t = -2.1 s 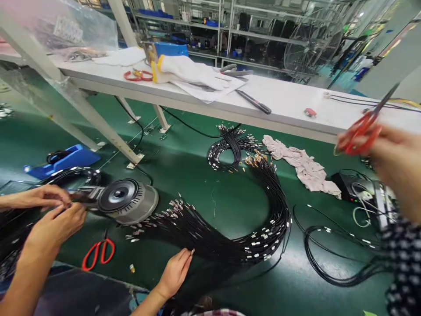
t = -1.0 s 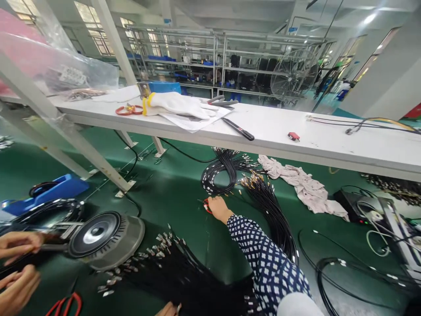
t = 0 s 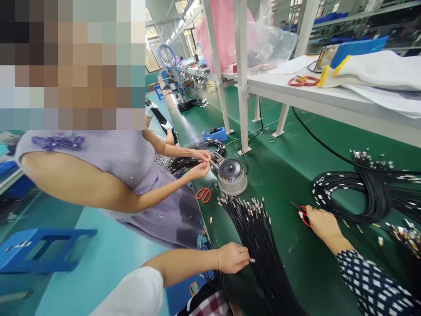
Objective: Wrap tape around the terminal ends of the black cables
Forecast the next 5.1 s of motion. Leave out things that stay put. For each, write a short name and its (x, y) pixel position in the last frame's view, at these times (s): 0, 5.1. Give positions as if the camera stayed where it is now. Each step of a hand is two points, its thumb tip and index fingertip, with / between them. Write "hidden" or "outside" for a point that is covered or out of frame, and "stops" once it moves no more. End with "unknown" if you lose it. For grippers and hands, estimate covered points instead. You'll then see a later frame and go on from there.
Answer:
black cable with metal terminals: (250, 261) (214, 268)
left hand: (248, 265)/(246, 263) (232, 263)/(240, 268)

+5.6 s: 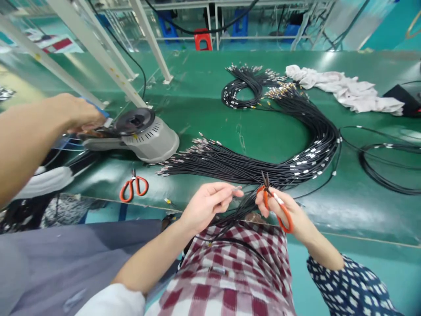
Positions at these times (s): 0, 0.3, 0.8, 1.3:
red-handled scissors: (275, 203) (282, 227) (289, 231) (283, 236)
black cable with metal terminals: (232, 200) (248, 218) (253, 225) (248, 227)
left hand: (235, 189)/(241, 196) (248, 217)/(248, 219) (250, 224)/(253, 226) (242, 229)/(248, 230)
right hand: (266, 198)/(259, 206) (272, 230)/(283, 229) (286, 223)/(298, 235) (277, 229)/(296, 239)

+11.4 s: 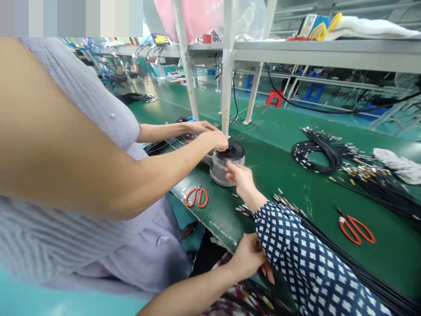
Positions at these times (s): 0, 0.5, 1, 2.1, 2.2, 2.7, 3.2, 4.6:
black cable with metal terminals: (262, 262) (275, 260) (295, 268) (294, 270) (294, 268) (286, 264) (286, 265) (287, 274)
small piece of yellow tape: (227, 165) (258, 202) (312, 262) (298, 263) (297, 263) (290, 255) (288, 258) (289, 268)
left hand: (281, 252)/(274, 250) (286, 255)/(274, 253) (305, 270)/(298, 256) (301, 273)/(297, 254) (298, 268)/(296, 256) (292, 261)/(292, 253) (295, 271)/(281, 265) (295, 276)/(286, 275)
right hand: (227, 162)/(228, 165) (260, 201)/(260, 209) (314, 267)/(313, 271) (298, 264)/(299, 273) (297, 264)/(299, 274) (302, 260)/(293, 263) (293, 260)/(290, 264) (294, 266)/(291, 273)

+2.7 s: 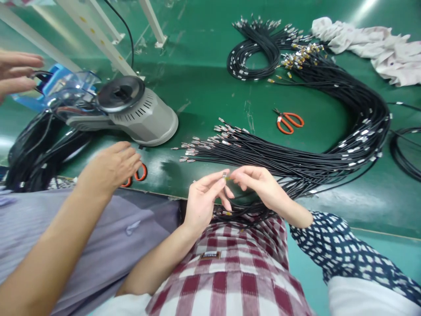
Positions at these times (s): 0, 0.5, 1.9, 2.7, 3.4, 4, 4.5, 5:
black cable with metal terminals: (224, 184) (223, 186) (226, 192) (217, 194) (222, 193) (223, 194) (223, 194) (221, 197)
small piece of yellow tape: (226, 176) (225, 180) (228, 186) (231, 184) (222, 187) stops
left hand: (227, 180)/(230, 173) (229, 187)/(222, 187) (232, 190)/(228, 192) (228, 189)/(223, 186) (227, 193)/(230, 173) (228, 194)/(231, 174) (226, 192)/(230, 175) (227, 195)/(220, 189)
right hand: (234, 175)/(231, 180) (226, 179)/(227, 183) (230, 183)/(231, 189) (235, 181)/(233, 187) (222, 189)/(225, 192) (223, 188)/(227, 192) (222, 186)/(225, 192) (224, 190)/(225, 193)

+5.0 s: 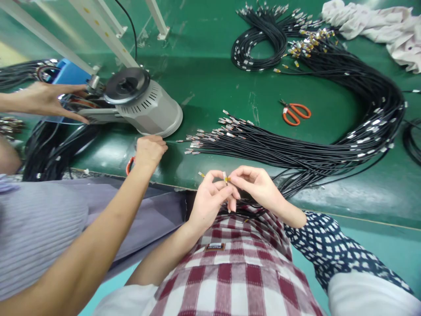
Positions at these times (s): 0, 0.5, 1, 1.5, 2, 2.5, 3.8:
black cable with metal terminals: (226, 186) (228, 187) (233, 190) (233, 191) (237, 195) (233, 187) (237, 188)
small piece of yellow tape: (228, 179) (228, 181) (233, 185) (233, 186) (236, 189) (227, 181) (230, 179)
left hand: (233, 184)/(225, 178) (234, 186)/(229, 188) (237, 188)/(233, 192) (240, 190)/(234, 193) (241, 194)/(242, 198) (237, 186)/(226, 189) (227, 180)/(226, 182)
right hand: (230, 179)/(231, 182) (230, 180)/(232, 182) (232, 183)/(234, 185) (233, 184)/(235, 186) (235, 189)/(237, 189) (238, 192)/(240, 193) (240, 194)/(241, 199)

